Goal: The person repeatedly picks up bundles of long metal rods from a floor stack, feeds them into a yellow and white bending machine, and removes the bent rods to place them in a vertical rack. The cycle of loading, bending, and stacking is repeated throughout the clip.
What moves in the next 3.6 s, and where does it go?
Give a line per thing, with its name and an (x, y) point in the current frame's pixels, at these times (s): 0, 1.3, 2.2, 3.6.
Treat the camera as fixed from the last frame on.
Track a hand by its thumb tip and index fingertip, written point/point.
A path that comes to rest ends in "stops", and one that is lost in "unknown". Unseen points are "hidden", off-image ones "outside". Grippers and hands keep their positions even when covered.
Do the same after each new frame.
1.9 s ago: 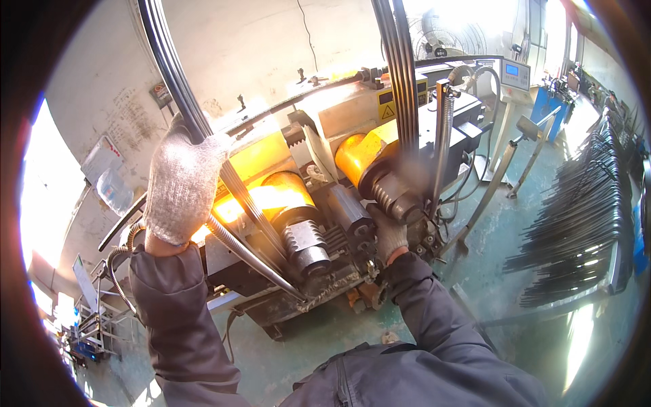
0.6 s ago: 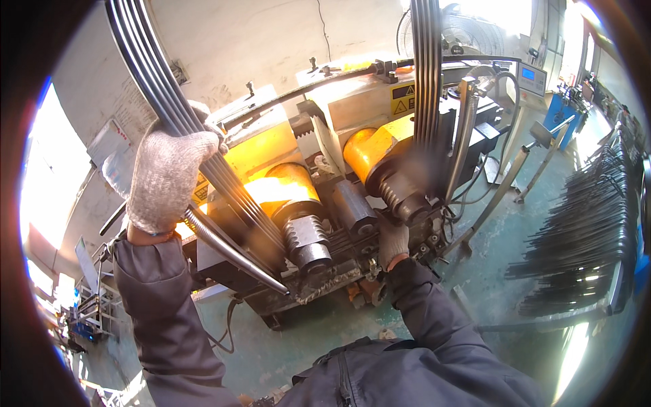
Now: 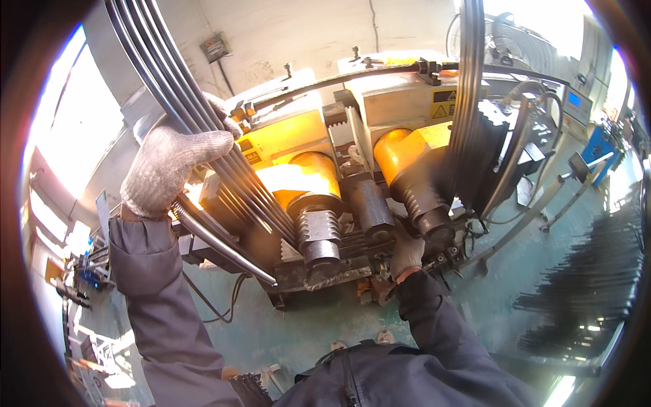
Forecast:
bundle of dark metal rods: (353, 246) (376, 375) outside hidden
left hand: (220, 140)/(224, 113) outside unknown
right hand: (394, 221)/(394, 217) (401, 286)/(396, 272) (173, 393)/(178, 393) outside

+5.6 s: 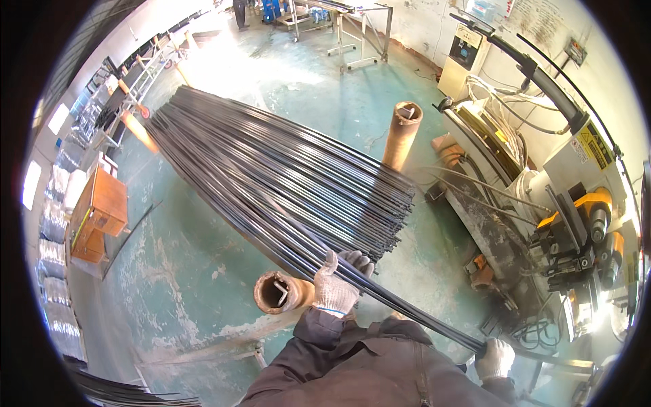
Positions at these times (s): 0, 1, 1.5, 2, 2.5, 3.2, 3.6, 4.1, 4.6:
bundle of dark metal rods: (344, 271) (557, 258) (583, 255) (586, 257) (575, 261) (577, 257) (579, 264) (575, 228) (552, 218)
left hand: (327, 250)/(350, 255) (547, 201)/(544, 196) (508, 104)/(507, 109) (525, 129)/(524, 135) (518, 131)/(520, 134) (528, 143)/(531, 149) (524, 147)/(529, 151) (523, 144)/(524, 146) (438, 67)/(442, 69)
right hand: (478, 352)/(484, 346) (564, 295)/(562, 290) (585, 295)/(583, 291) (587, 271)/(586, 268) (570, 273)/(569, 273) (587, 270)/(579, 268) (570, 293)/(570, 289) (541, 286)/(535, 287) (498, 301)/(493, 304)

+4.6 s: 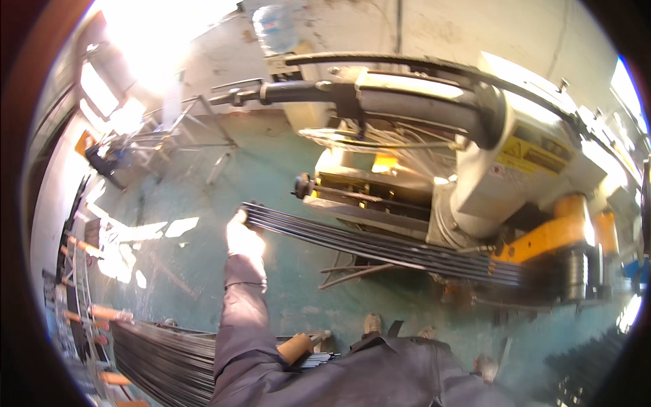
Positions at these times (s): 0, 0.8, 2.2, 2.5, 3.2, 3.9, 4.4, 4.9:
bundle of dark metal rods: (498, 272) (502, 301) (539, 270) (544, 271) (526, 263) (537, 265) (561, 277) (552, 276)
left hand: (239, 209)/(246, 203) (266, 246)/(285, 234) (394, 252)/(384, 237) (410, 219)/(400, 203) unknown
right hand: (482, 354)/(477, 362) (491, 339)/(488, 344) (581, 280)/(572, 273) (578, 275)/(568, 266) (586, 264)/(582, 255) (589, 266)/(583, 258) (584, 263)/(582, 255) (582, 264)/(577, 257)

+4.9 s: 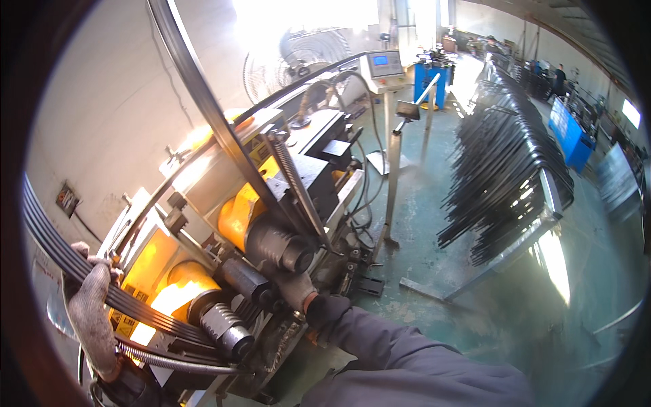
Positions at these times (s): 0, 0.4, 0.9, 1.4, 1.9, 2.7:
bundle of dark metal rods: (260, 315) (262, 318) (257, 308) (253, 303) (254, 308) outside
left hand: (90, 262)/(82, 244) (90, 269)/(84, 255) (98, 289)/(89, 266) (99, 294)/(88, 272) (100, 287)/(90, 270) unknown
right hand: (265, 270)/(265, 265) (265, 271)/(266, 269) (273, 279)/(272, 271) (273, 283)/(271, 275) (275, 284)/(270, 278) (320, 374)/(309, 366)

